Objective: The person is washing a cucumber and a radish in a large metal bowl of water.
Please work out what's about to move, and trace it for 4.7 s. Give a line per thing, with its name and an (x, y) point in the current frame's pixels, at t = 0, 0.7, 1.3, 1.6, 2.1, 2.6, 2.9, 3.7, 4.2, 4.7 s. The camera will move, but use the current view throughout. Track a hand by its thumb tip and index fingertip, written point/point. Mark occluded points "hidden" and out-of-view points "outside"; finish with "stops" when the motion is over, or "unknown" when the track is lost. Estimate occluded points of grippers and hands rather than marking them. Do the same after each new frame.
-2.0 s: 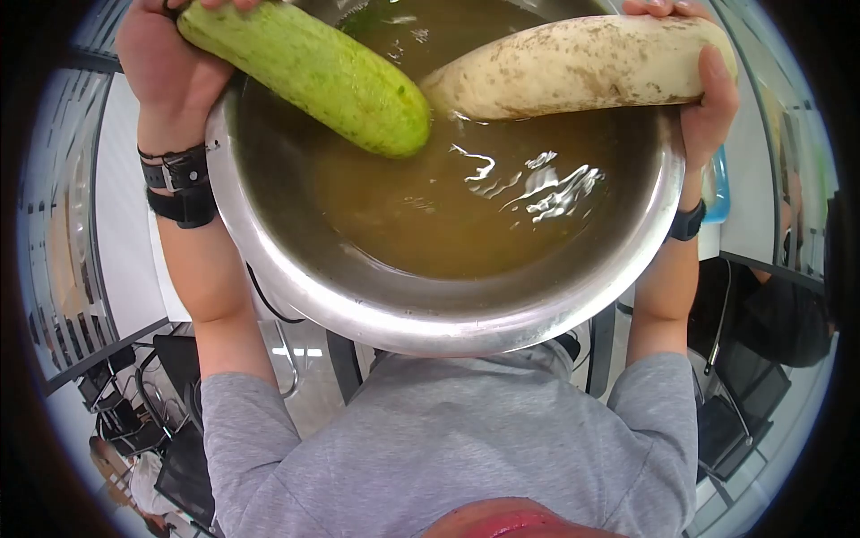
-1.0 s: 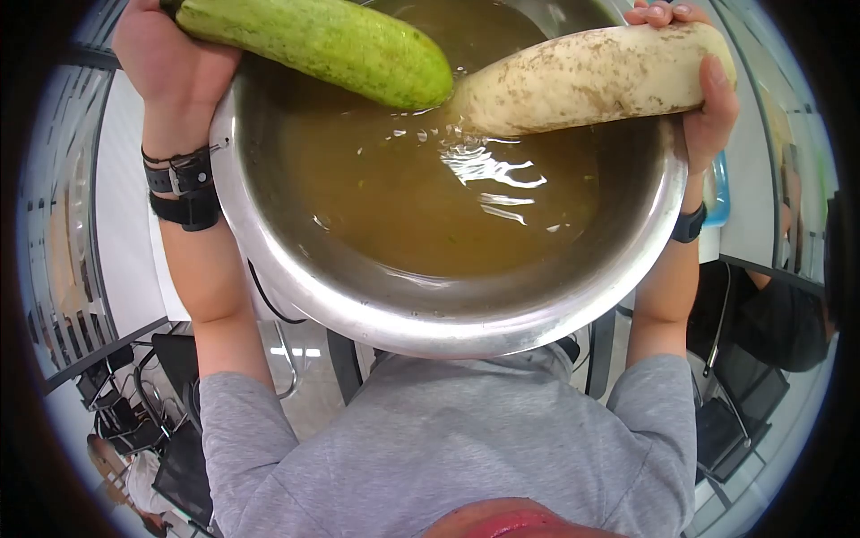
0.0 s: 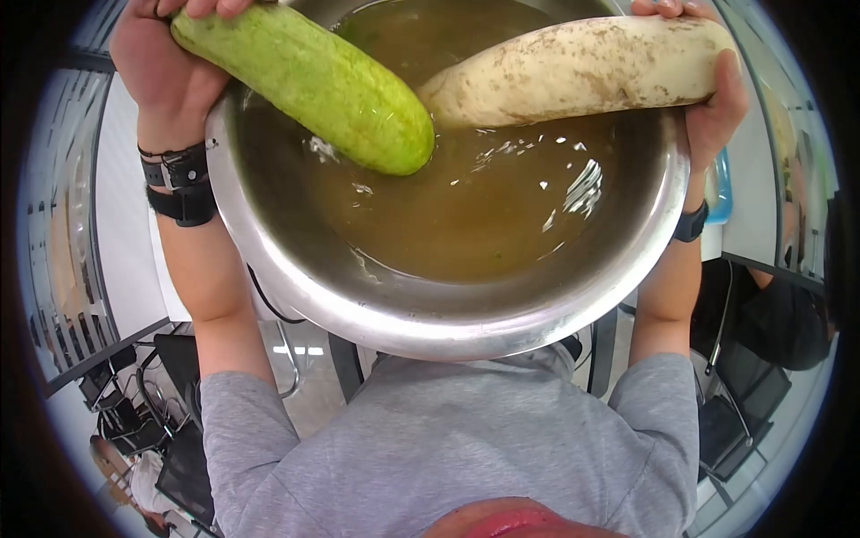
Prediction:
green cucumber: (312, 83) (323, 36) (301, 70) (299, 94) (327, 49) (320, 43) (313, 73) (335, 69) (364, 47) (364, 63)
white daikon radish: (578, 69) (584, 74) (553, 52) (565, 67) (589, 66) (581, 73) (588, 73) (564, 87) (591, 105) (641, 84)
right hand: (753, 85)/(700, 15) (749, 85)/(693, 14) (764, 76)/(717, 26) (759, 76)/(708, 19) (748, 78)/(701, 14) (748, 79)/(692, 11) (708, 52)/outside (573, 178)/(532, 14) (615, 169)/(596, 46) (692, 139)/(692, 24)

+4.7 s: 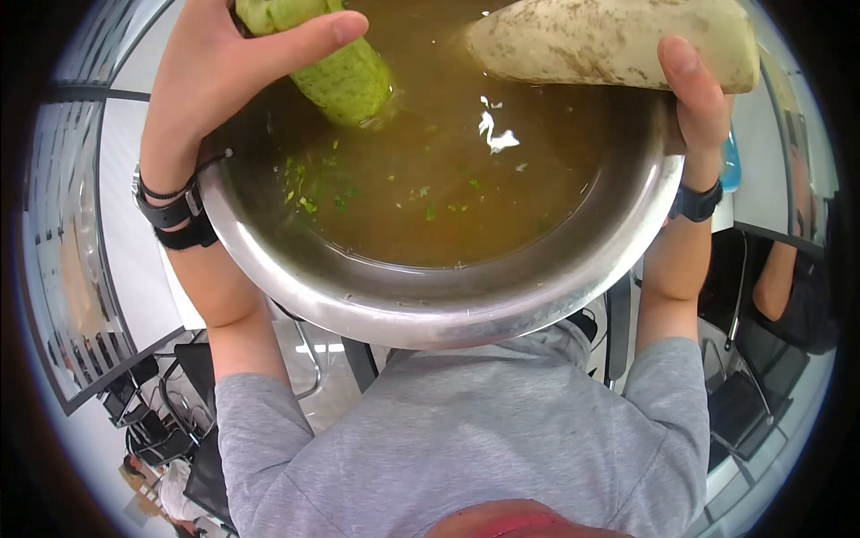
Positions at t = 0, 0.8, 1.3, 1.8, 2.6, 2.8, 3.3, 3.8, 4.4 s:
green cucumber: (327, 62) (336, 22) (327, 23) (322, 20) (324, 22) (328, 16) (308, 36) (291, 46) (295, 45)
white daikon radish: (613, 40) (604, 47) (590, 37) (594, 19) (617, 52) (614, 51) (607, 49) (581, 45) (593, 43)
left hand: (351, 30)/outside outside outside outside outside (127, 2)/outside outside outside/(287, 5) outside
right hand: (676, 91)/outside (697, 116)/outside (773, 70)/(721, 3) unknown

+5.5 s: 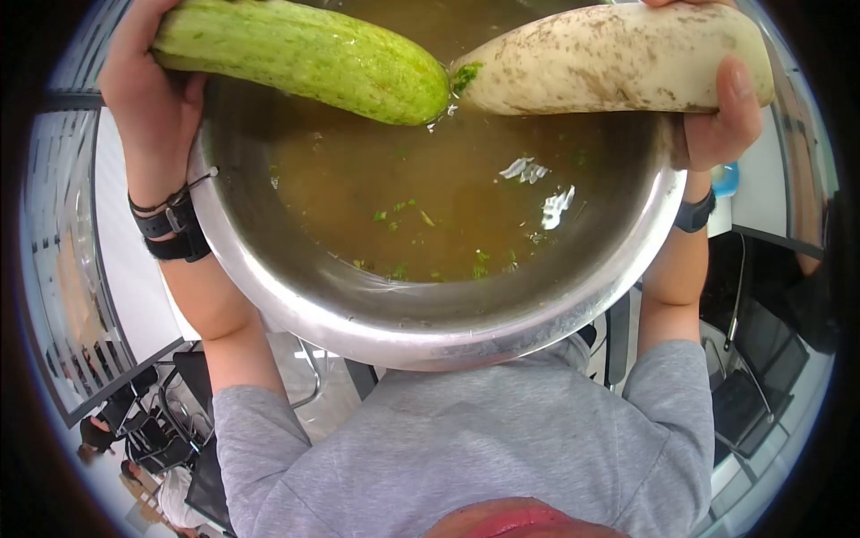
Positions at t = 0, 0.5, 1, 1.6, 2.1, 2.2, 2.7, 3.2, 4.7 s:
green cucumber: (304, 55) (298, 34) (317, 37) (302, 69) (317, 76) (336, 86) (372, 88) (314, 107) (282, 93)
white daikon radish: (615, 59) (610, 60) (619, 64) (610, 62) (619, 68) (620, 70) (585, 155) (511, 50) (543, 11)
left hand: (153, 21)/outside (153, 5)/outside (121, 23)/outside outside/(263, 7) (315, 3)/outside (335, 20)/(338, 6) (352, 65)/(353, 13) outside unknown
right hand: (759, 147)/outside (755, 145)/outside (745, 152)/outside (752, 148)/outside (706, 47)/outside (703, 32)/outside (548, 228)/(508, 32) unknown

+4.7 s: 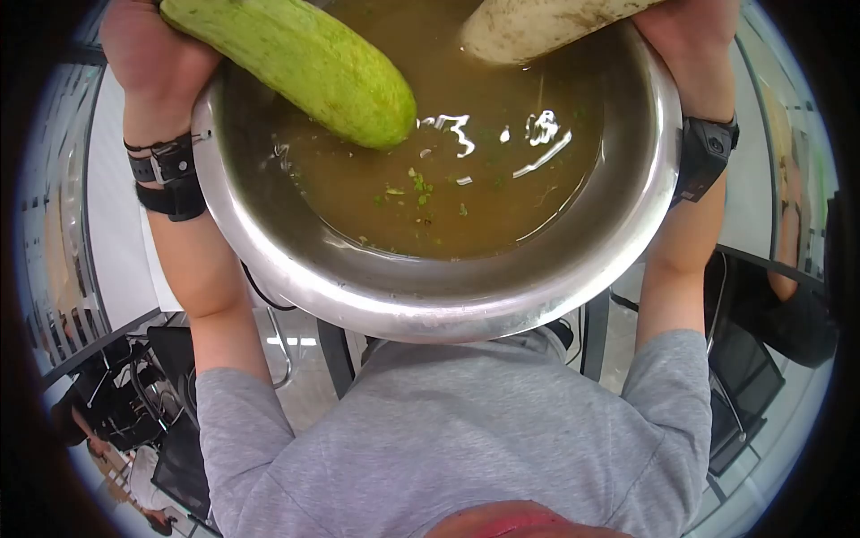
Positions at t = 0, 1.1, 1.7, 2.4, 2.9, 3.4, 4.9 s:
green cucumber: (298, 61) (285, 50) (293, 50) (297, 48) (288, 41) (289, 49) (290, 49)
white daikon radish: (558, 17) (534, 11) (527, 19) (572, 20) (564, 26) (516, 20) (499, 20)

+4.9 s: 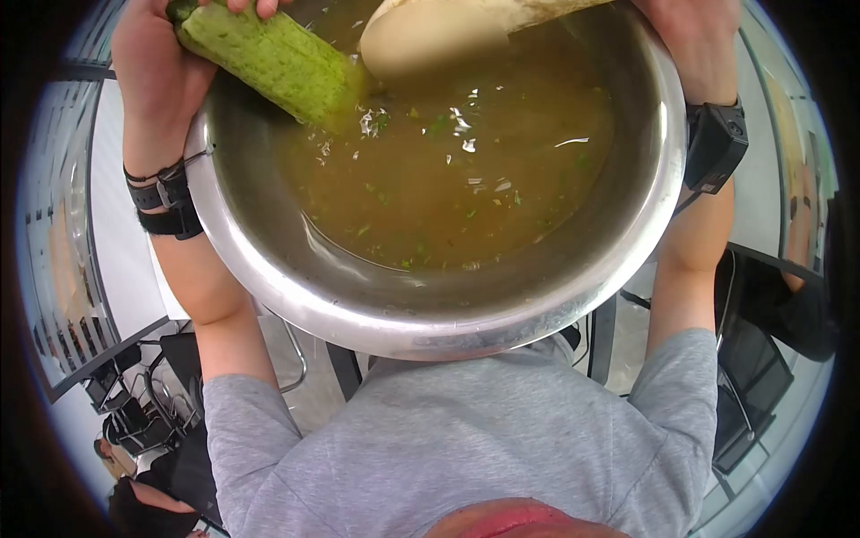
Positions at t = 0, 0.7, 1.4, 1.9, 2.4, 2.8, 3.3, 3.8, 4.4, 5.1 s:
green cucumber: (273, 63) (293, 27) (270, 55) (282, 52) (293, 30) (276, 51) (272, 49) (271, 56) (276, 56) (274, 46)
white daikon radish: (490, 17) (556, 20) (486, 17) (518, 23) (547, 24) (511, 25) (494, 18) (534, 19) (562, 9) (564, 7)

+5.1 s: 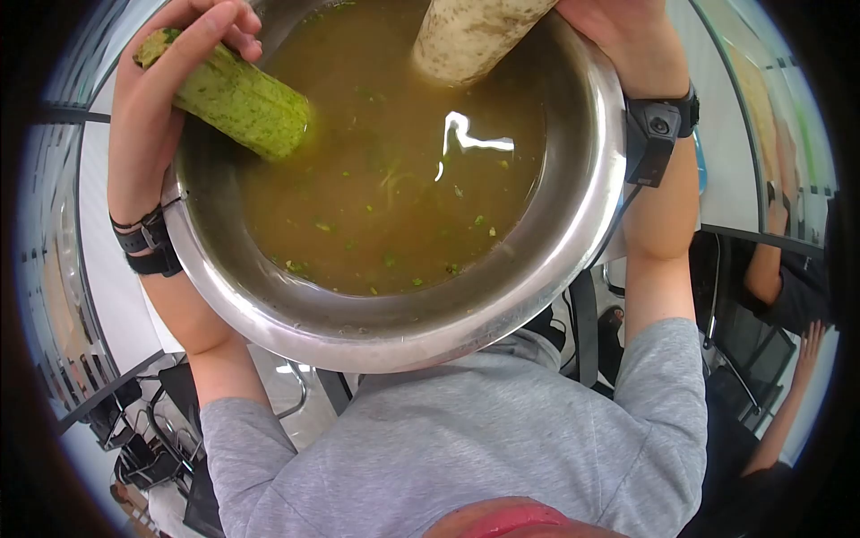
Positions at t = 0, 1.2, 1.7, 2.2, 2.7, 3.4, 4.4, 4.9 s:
green cucumber: (231, 98) (238, 106) (246, 113) (236, 104) stops
white daikon radish: (486, 24) (489, 27) (491, 23) (495, 16) (497, 7) (514, 6) (513, 2) outside
left hand: (223, 3)/(231, 23) (176, 9)/(173, 74) (140, 11)/(116, 77) (140, 15)/(122, 73) outside/(163, 66) outside/(171, 62) outside/(175, 61) outside/(179, 55)

